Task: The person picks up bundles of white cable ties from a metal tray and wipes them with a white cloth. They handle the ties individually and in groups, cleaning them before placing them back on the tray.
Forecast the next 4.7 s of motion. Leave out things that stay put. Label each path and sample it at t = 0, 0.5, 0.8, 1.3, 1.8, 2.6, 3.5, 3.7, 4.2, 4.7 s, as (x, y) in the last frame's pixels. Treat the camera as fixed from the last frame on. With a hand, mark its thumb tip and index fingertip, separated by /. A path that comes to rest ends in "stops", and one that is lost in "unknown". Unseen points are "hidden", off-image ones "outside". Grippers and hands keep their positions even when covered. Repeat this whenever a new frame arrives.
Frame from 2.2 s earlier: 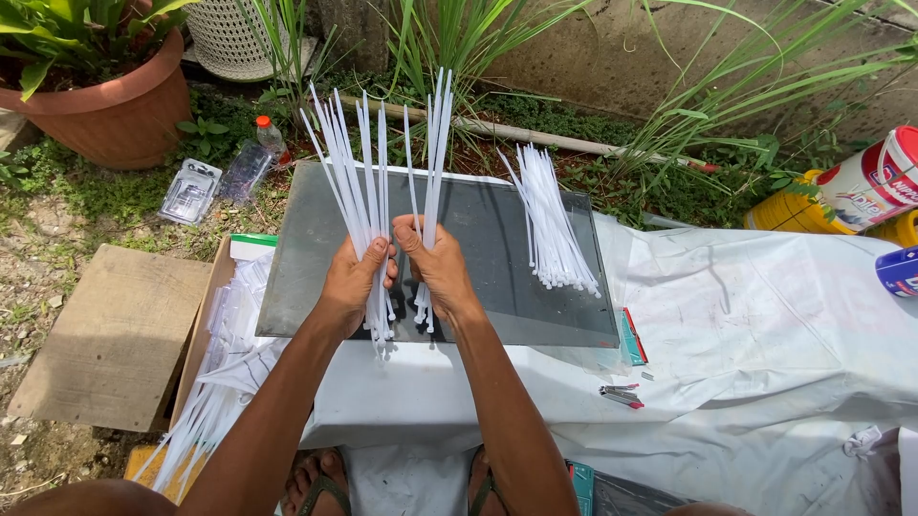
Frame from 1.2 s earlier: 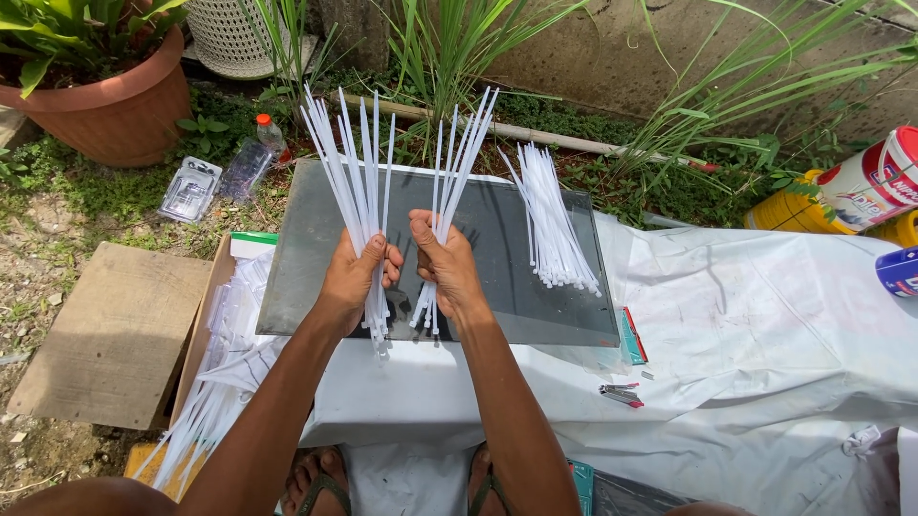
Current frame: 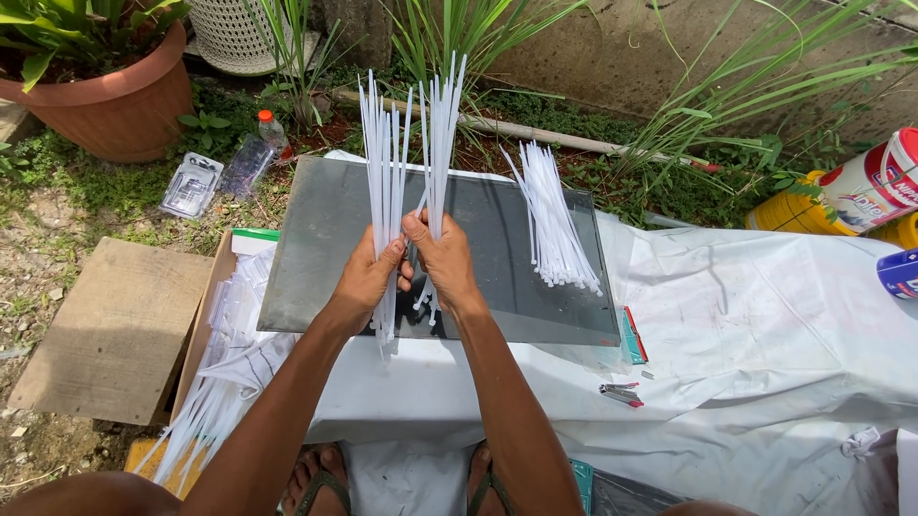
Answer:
bundle of short white cable ties: (436, 193) (499, 176) (504, 178) (399, 193) (453, 212) (454, 214) (450, 222) stops
bundle of medium white cable ties: hidden hidden hidden hidden hidden hidden hidden (389, 160) (363, 219) (401, 192)
bundle of long white cable ties: (384, 208) (270, 183) (202, 187) (226, 183) (249, 176) (272, 177) (325, 187) (322, 187) (329, 188) (318, 197)
left hand: (399, 234)/(403, 236) (305, 205)/(312, 201) (246, 202)/(248, 195) (270, 197)/(276, 195) (288, 196)/(295, 193) (304, 197)/(312, 194) (354, 207)/(368, 206) (349, 205)/(362, 204) (354, 207)/(367, 204) (344, 210)/(359, 212)
right hand: (390, 213)/(394, 222) (459, 189)/(443, 193) (460, 197)/(448, 190) (399, 226)/(397, 233) (465, 244)/(469, 237) (461, 237)/(470, 236) (370, 222)/(370, 230) (408, 205)/(402, 206) (363, 237)/(367, 247) (395, 222)/(391, 223)

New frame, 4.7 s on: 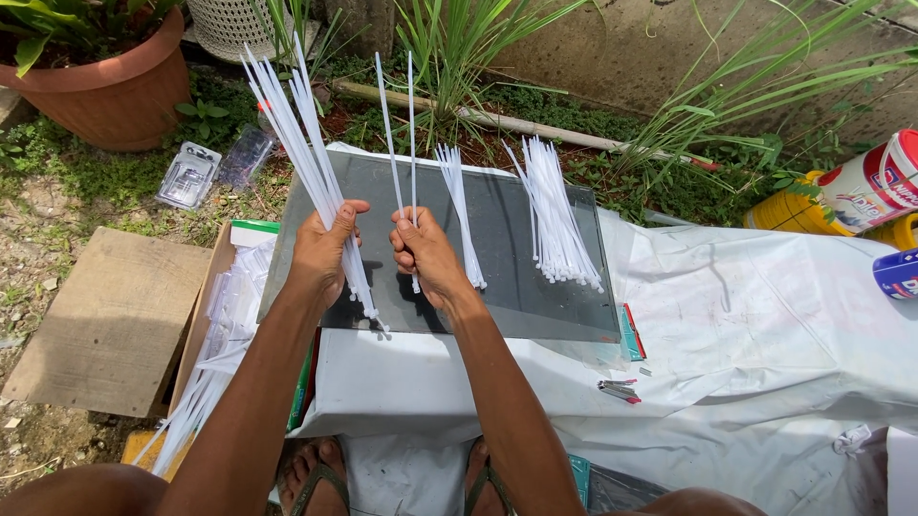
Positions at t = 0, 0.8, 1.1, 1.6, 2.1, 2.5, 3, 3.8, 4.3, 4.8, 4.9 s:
bundle of medium white cable ties: (406, 186) (376, 194) (402, 205) (371, 207) (398, 189) (382, 195) (364, 201) (434, 200) (426, 183) (442, 174) (442, 177)
bundle of long white cable ties: (321, 189) (325, 187) (320, 191) (320, 187) (313, 188) (321, 190) (332, 187) (319, 202) (346, 196) (325, 199) (326, 198)
left hand: (348, 203)/(363, 206) (354, 202)/(368, 201) (351, 201)/(364, 198) (354, 198)/(363, 208) (344, 196)/(360, 198) (355, 195)/(371, 199) (361, 197)/(377, 204) (338, 199)/(345, 194) (374, 208)/(378, 215) (349, 204)/(362, 213) (345, 201)/(362, 212)
right hand: (399, 216)/(395, 217) (377, 230)/(374, 237) (387, 227)/(382, 211) (355, 240)/(365, 238) (391, 219)/(385, 213) (352, 235)/(361, 231) (354, 249)/(363, 239) (404, 218)/(401, 206) (377, 206)/(379, 202) (420, 191)/(414, 202) (417, 194)/(415, 197)

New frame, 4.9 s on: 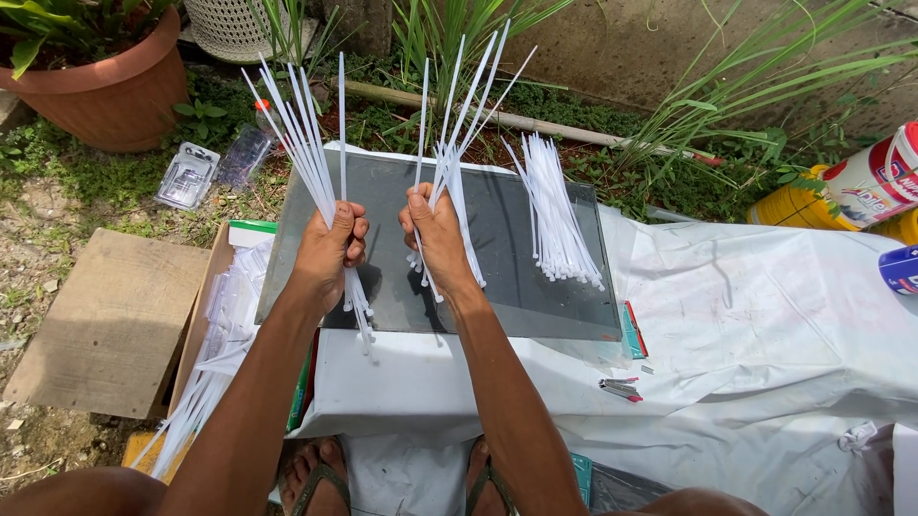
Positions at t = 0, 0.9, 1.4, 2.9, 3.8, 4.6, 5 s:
bundle of medium white cable ties: (439, 175) (443, 171) (450, 185) (429, 191) (429, 186) (399, 189) (468, 165)
bundle of long white cable ties: (323, 198) (350, 201) (346, 197) (352, 220) (328, 203) (336, 206) (261, 202)
left hand: (342, 200)/(359, 211) (364, 209)/(383, 218) (364, 205)/(364, 211) (366, 217)/(381, 230) (344, 200)/(373, 198) (357, 206)/(385, 195) (278, 194)/(314, 188)
right hand: (414, 192)/(413, 196) (425, 185)/(416, 198) (426, 195)/(421, 195) (389, 216)/(395, 213) (401, 206)/(404, 216) (368, 222)/(372, 224) (437, 172)/(431, 175)

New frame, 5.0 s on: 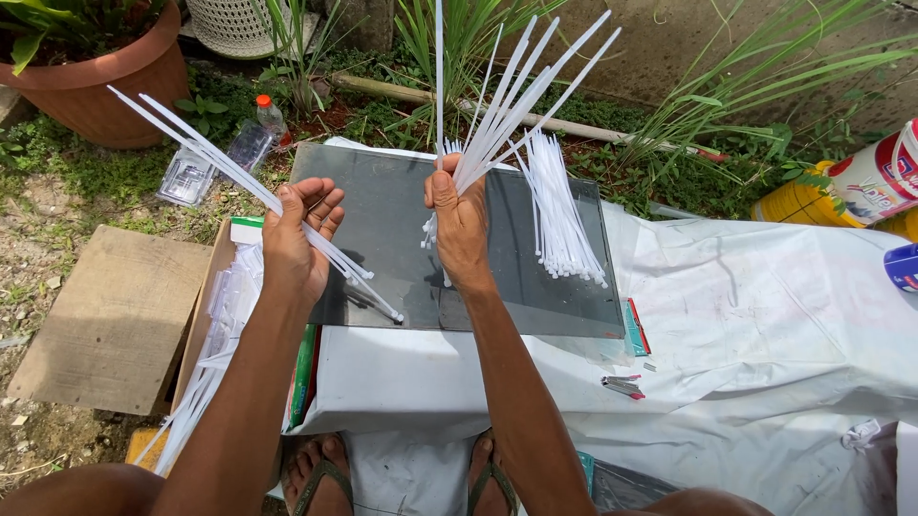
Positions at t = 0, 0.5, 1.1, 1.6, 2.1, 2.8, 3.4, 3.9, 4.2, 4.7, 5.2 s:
bundle of medium white cable ties: (473, 161) (410, 188) (333, 177) (397, 187) (428, 210) (422, 212) stops
bundle of long white cable ties: (265, 198) (313, 175) (324, 173) (329, 177) (327, 174) (322, 170) (235, 171) (257, 161) (252, 160) (257, 160) (254, 147)
left hand: (283, 190)/(318, 183) (339, 186)/(355, 176) (372, 201)/(365, 211) (363, 189)/(359, 186) (349, 190)/(355, 190) (340, 185)/(360, 187) (244, 152)/(277, 143) (293, 168)/(316, 161) (281, 164)/(309, 159) (279, 160)/(308, 160) (278, 152)/(309, 155)
right hand: (442, 168)/(436, 171) (391, 223)/(387, 213) (358, 242)/(352, 231) (402, 226)/(404, 229) (425, 235)/(436, 237) (415, 229)/(434, 219) (360, 287)/(349, 276) (358, 256)/(365, 232) (351, 266)/(357, 228) (352, 276)/(343, 267) (364, 268)/(359, 263)

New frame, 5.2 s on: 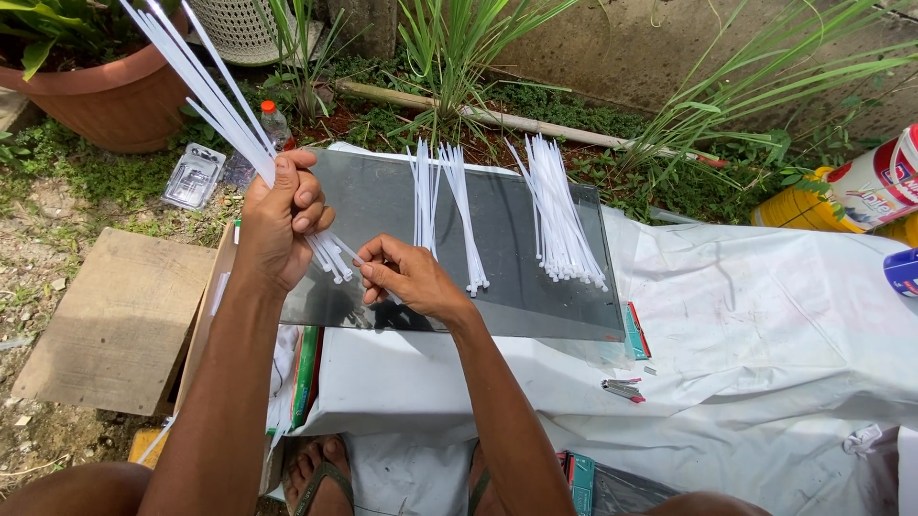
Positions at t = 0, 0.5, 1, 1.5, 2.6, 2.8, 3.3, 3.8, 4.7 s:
bundle of long white cable ties: (255, 151) (136, 156) (356, 191) (343, 192) (332, 181) (333, 185) (374, 195) (325, 179) (431, 176)
left hand: (279, 155)/(310, 158) (156, 141)/(181, 141) (366, 211)/(379, 224) (351, 211)/(373, 213) (346, 202)/(370, 197) (346, 203)/(358, 209) (384, 223)/(394, 241) (344, 205)/(370, 212) (384, 222)/(408, 256)
right hand: (364, 269)/(359, 265) (448, 214)/(438, 224) (398, 211)/(387, 208) (438, 194)/(422, 214) (440, 191)/(432, 190) (422, 197)/(415, 198) (392, 206)/(393, 206) (433, 195)/(417, 210) (404, 201)/(400, 207)

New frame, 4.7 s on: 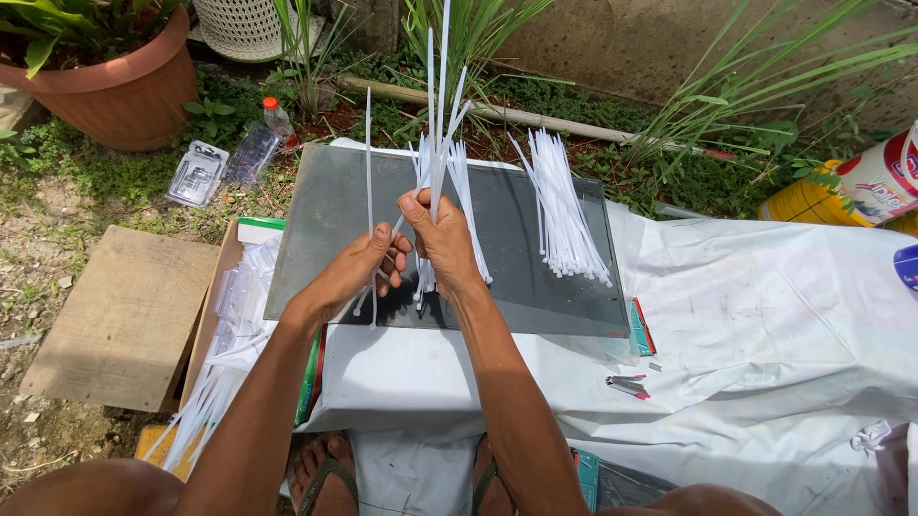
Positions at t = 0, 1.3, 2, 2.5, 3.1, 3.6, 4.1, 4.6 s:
bundle of long white cable ties: (433, 172) (377, 168) (373, 167) (338, 171) (363, 194) (353, 190) (359, 203) (359, 203)
white cloth: (248, 347) (248, 347) (248, 347) (248, 347) (248, 347) (248, 347) (248, 347) (276, 354)
left hand: (385, 219)/(410, 253) (382, 188)/(402, 169) (384, 197)/(394, 205) (361, 202)/(377, 218) (361, 229)/(355, 228) (356, 229)/(338, 217) (292, 213)/(277, 219) (269, 381)/(240, 336)
right hand: (406, 197)/(402, 203) (376, 202)/(365, 227) (368, 250)/(363, 221) (361, 253)/(358, 256) (355, 270)/(363, 272) (396, 246)/(403, 239) (379, 259)/(384, 251) (353, 275)/(357, 276)

